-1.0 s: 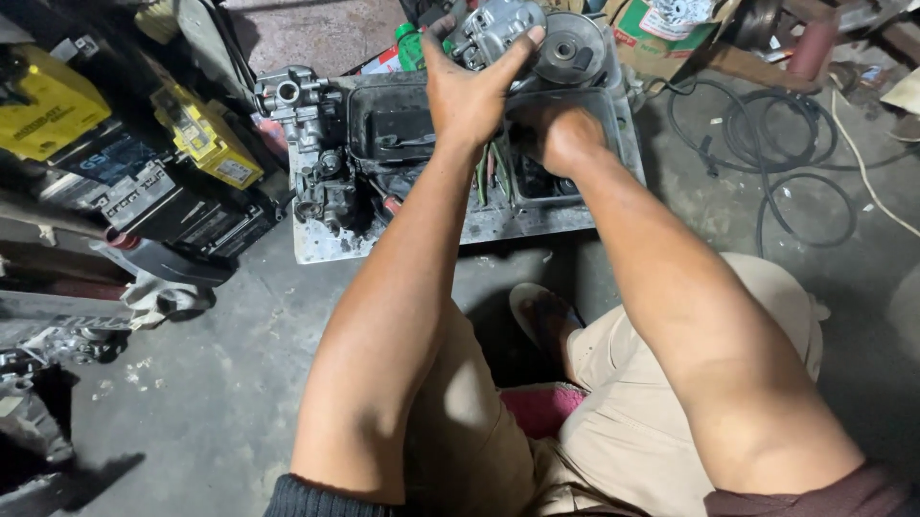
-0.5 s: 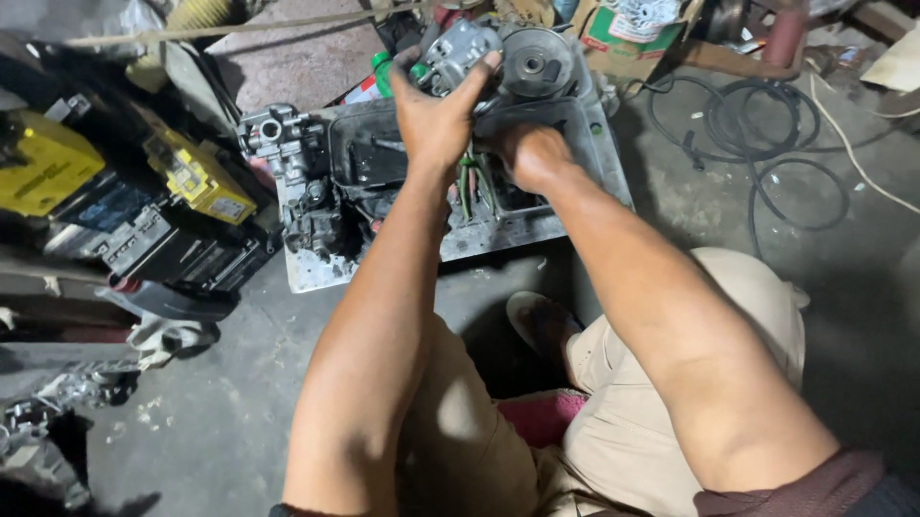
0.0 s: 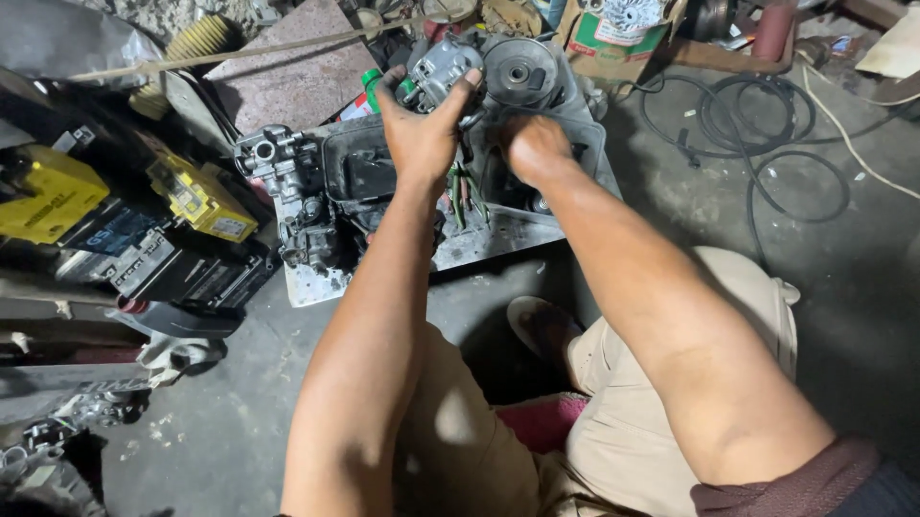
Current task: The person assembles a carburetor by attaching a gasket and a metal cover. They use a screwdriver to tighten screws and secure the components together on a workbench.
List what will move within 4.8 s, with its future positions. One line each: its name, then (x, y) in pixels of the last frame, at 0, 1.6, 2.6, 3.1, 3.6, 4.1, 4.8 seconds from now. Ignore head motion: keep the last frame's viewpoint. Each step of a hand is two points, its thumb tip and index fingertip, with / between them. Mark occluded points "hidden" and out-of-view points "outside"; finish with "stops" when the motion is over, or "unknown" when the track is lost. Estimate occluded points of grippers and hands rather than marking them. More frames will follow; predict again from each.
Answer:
silver metal carburetor: (441, 70) (425, 74) (428, 78) (423, 77) (423, 77) (421, 78) (387, 87)
left hand: (470, 80)/(406, 72) (455, 81)/(395, 69) (456, 84)/(391, 73) (451, 81)/(388, 72) (451, 83)/(387, 73) (448, 81)/(385, 72) (410, 89)/(358, 95)
right hand: (494, 132)/(508, 139) (546, 149)/(567, 134) (512, 181)/(516, 182) (518, 116)/(499, 138) (525, 99)/(518, 123) (523, 99)/(503, 130) (452, 87)/(448, 88)

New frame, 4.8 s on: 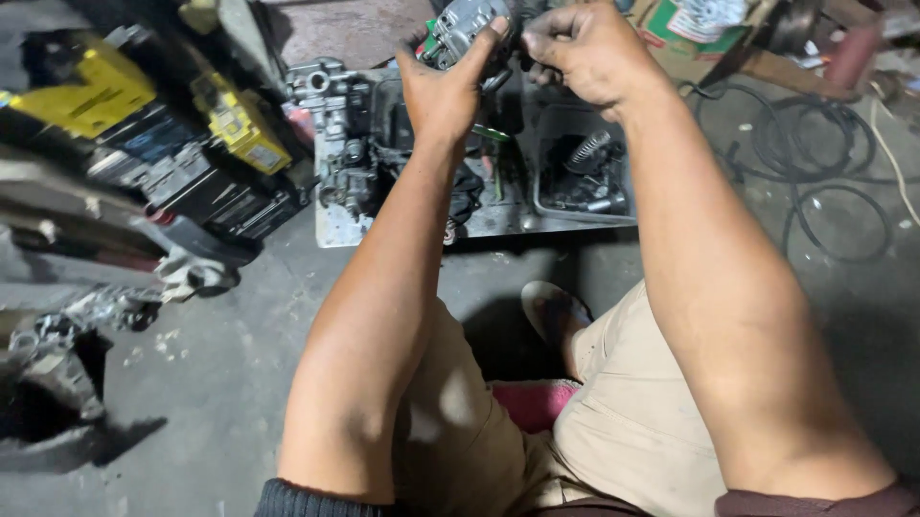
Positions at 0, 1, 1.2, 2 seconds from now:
silver metal carburetor: (467, 30) (283, 110) (296, 101) (314, 106)
left hand: (494, 34)/(433, 35) (305, 109)/(254, 124) (321, 99)/(269, 115) (347, 100)/(280, 116)
right hand: (530, 44)/(525, 45) (365, 115)/(355, 98) (361, 110)/(358, 95) (391, 122)/(372, 104)

